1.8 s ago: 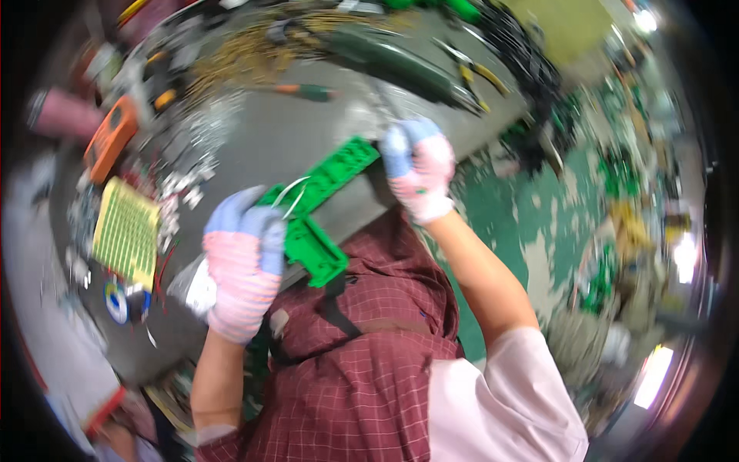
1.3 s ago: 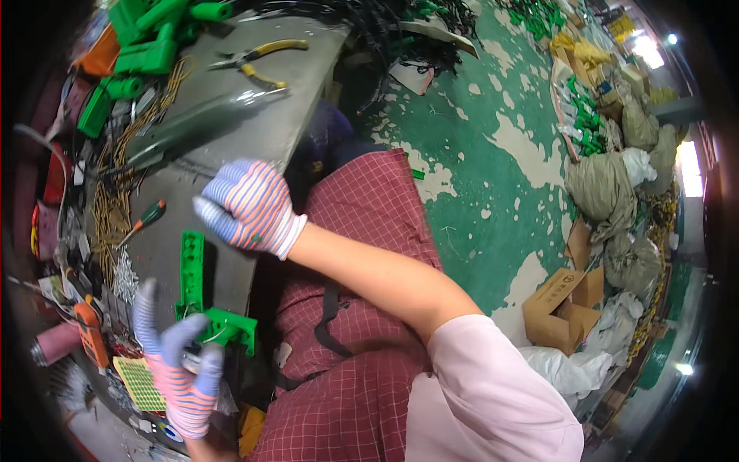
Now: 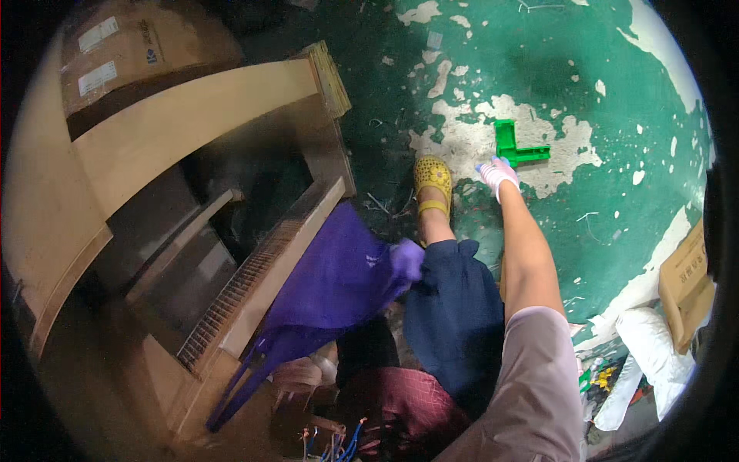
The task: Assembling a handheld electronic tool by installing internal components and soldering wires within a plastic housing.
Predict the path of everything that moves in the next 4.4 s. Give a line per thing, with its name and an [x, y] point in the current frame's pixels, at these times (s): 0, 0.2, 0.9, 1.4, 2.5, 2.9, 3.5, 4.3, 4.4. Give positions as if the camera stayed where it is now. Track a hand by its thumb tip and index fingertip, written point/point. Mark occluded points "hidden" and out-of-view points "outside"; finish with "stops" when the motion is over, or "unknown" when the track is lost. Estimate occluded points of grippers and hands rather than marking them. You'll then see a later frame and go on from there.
green housing with bubble-wrapped metal plate: [324, 417] [324, 417] [324, 417] [342, 410] [352, 419] [312, 402] [294, 415] [296, 429] [293, 429]
empty green housing half: [514, 148] [507, 155] hidden outside outside outside stops
right hand: [474, 168]/[493, 159] [475, 166]/[485, 162] outside outside [208, 417]/[199, 417] outside outside outside outside

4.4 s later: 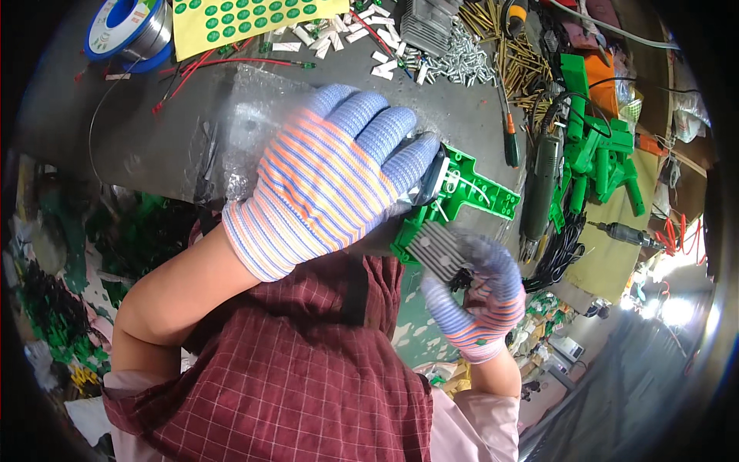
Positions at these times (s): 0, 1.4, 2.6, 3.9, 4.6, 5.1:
green housing with bubble-wrapped metal plate: [446, 177] [445, 177] [437, 181] [442, 178] [402, 178] [411, 180]
gray finned heat sink: [436, 251] [412, 251] [407, 242] hidden [399, 249] [399, 249]
left hand: [388, 190]/[425, 139] [382, 186]/[426, 140] [374, 199]/[428, 145] [515, 254]/[512, 242] outside outside
right hand: [427, 279]/[457, 249] [415, 280]/[422, 241] [409, 269]/[417, 215] [332, 196]/[360, 120] [482, 189]/[490, 175] [510, 215]/[524, 200]

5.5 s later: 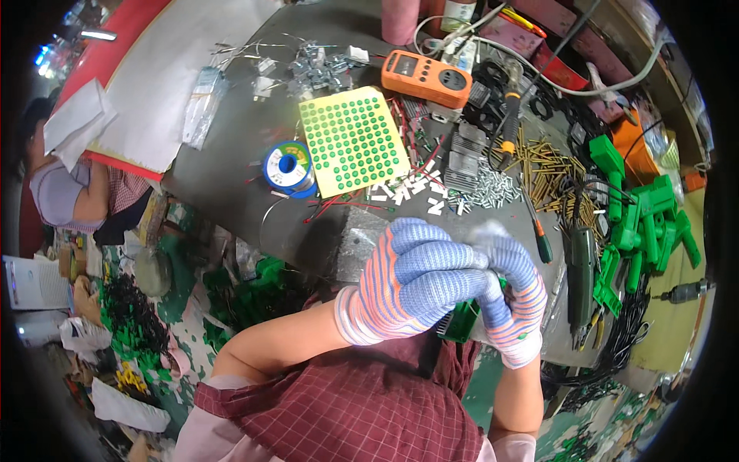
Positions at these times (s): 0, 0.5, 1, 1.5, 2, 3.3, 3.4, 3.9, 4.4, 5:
green housing with bubble-wrapped metal plate: [464, 314] [465, 276] [465, 276] [465, 276] [465, 276] [466, 276] [467, 276] [469, 276] [465, 293] [463, 293]
small component with red wire leads: hidden hidden hidden [462, 227] [459, 226] [509, 279] [508, 277] [518, 265] [512, 289] [516, 296]
left hand: [464, 293]/[482, 280] [247, 124]/[244, 115] [169, 155]/[166, 137] [425, 241]/[420, 232] [439, 268]/[440, 228] [441, 303]/[448, 242] [440, 302]/[449, 243] [441, 301]/[448, 243] [429, 311]/[441, 260] [432, 309]/[442, 261]
right hand: [473, 279]/[473, 256] [502, 301]/[508, 283] [503, 325]/[511, 313] [499, 288]/[502, 283] [497, 281]/[502, 281] [499, 305]/[502, 293] [496, 303]/[501, 291] [483, 291]/[491, 291] [473, 307]/[497, 290] [473, 302]/[487, 295]

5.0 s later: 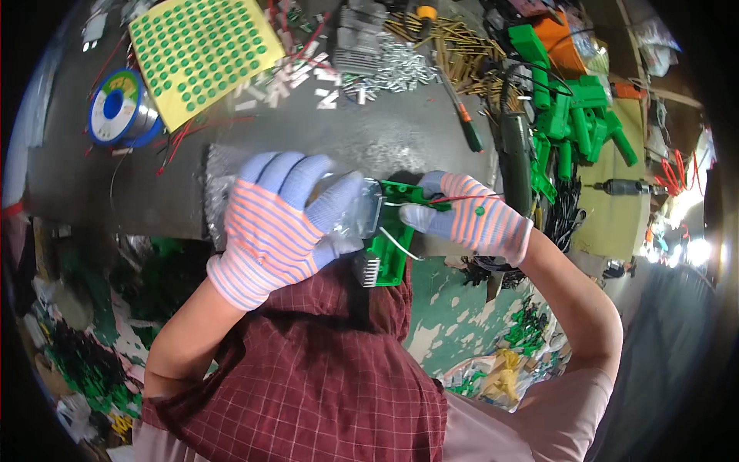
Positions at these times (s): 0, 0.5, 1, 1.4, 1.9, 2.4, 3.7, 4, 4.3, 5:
green housing with bubble-wrapped metal plate: [386, 208] [343, 220] [349, 209] [366, 251] [377, 215] [418, 236] [407, 235] [412, 223] [426, 246] [426, 246]
small component with red wire leads: [453, 200] [380, 166] [382, 141] hidden hidden hidden [431, 211] [421, 201] [434, 210] [433, 203]
left hand: [354, 240]/[351, 175] [337, 248]/[317, 179] [351, 236]/[343, 171] [350, 223]/[352, 188] [370, 215]/[376, 179] [415, 221]/[425, 211] [393, 218]/[401, 206] [394, 231]/[401, 218] [394, 246]/[396, 231] [394, 197]/[385, 189]
right hand: [402, 217]/[413, 202] [367, 221]/[378, 205] [366, 201]/[377, 196] [401, 222]/[423, 198] [401, 209]/[410, 200] [466, 225]/[457, 232] [415, 234]/[426, 222] [424, 228]/[438, 218] [428, 252]/[443, 229] [413, 220]/[415, 214]

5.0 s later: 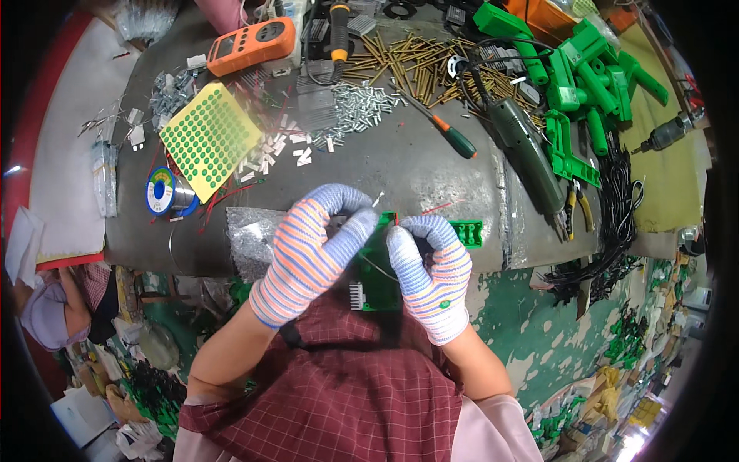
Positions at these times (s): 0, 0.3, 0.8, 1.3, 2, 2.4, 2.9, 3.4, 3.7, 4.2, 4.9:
green housing with bubble-wrapped metal plate: [372, 245] [372, 245] [372, 245] [372, 245] [372, 245] [372, 245] [372, 245] [310, 236] [305, 239] [318, 243] [335, 232]
small component with red wire leads: [410, 216] [394, 212] [393, 213] [387, 213] hidden hidden hidden [410, 210] [407, 211] [403, 213] [379, 221]
left hand: [366, 218]/[363, 214] [364, 220]/[365, 209] [362, 221]/[365, 211] [374, 225]/[377, 221] [381, 229]/[376, 221] [379, 224]/[378, 216] [383, 226]/[380, 218] [395, 252]/[397, 237] [394, 247]/[397, 234] [388, 244]/[386, 229] [372, 225]/[361, 218]
right hand: [391, 236]/[396, 231] [378, 232]/[381, 227] [367, 243]/[373, 231] [409, 245]/[393, 213] [414, 236]/[411, 200] [410, 234]/[422, 226] [413, 245]/[413, 228] [431, 181]/[434, 189] [333, 150]/[324, 140] [359, 137]/[349, 127] [404, 216]/[402, 199]

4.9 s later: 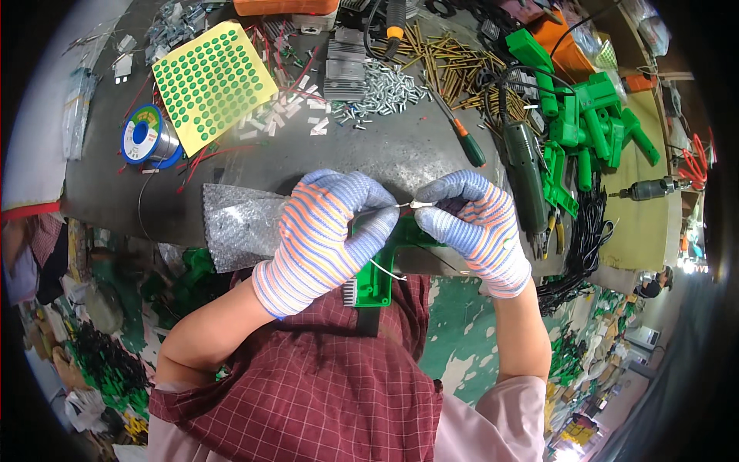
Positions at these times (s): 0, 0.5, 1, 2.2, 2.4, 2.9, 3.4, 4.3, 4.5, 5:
small component with red wire leads: [401, 214] [393, 217] hidden [382, 177] stops
small white insulating sleeve: [421, 204] [408, 203] [406, 210] [361, 159] stops
black power cord: hidden hidden hidden [634, 317] [593, 302] [500, 237] [500, 236] [487, 231] [483, 221] [484, 221]
left hand: [386, 216]/[378, 206] [378, 216]/[374, 200] [373, 239]/[366, 215] [410, 448]/[452, 405] [493, 347]/[473, 283] [433, 314]/[433, 301] [401, 259]/[391, 240] [373, 268]/[380, 264] [342, 252]/[345, 237] [219, 121]/[212, 108]
right hand: [424, 213]/[422, 195] [415, 210]/[410, 194] [408, 213]/[403, 204] [678, 297]/[682, 266] [642, 272]/[630, 220] [424, 288]/[418, 253] [393, 274]/[394, 259] [382, 282]/[391, 271] [383, 281]/[391, 270] [405, 260]/[412, 258]

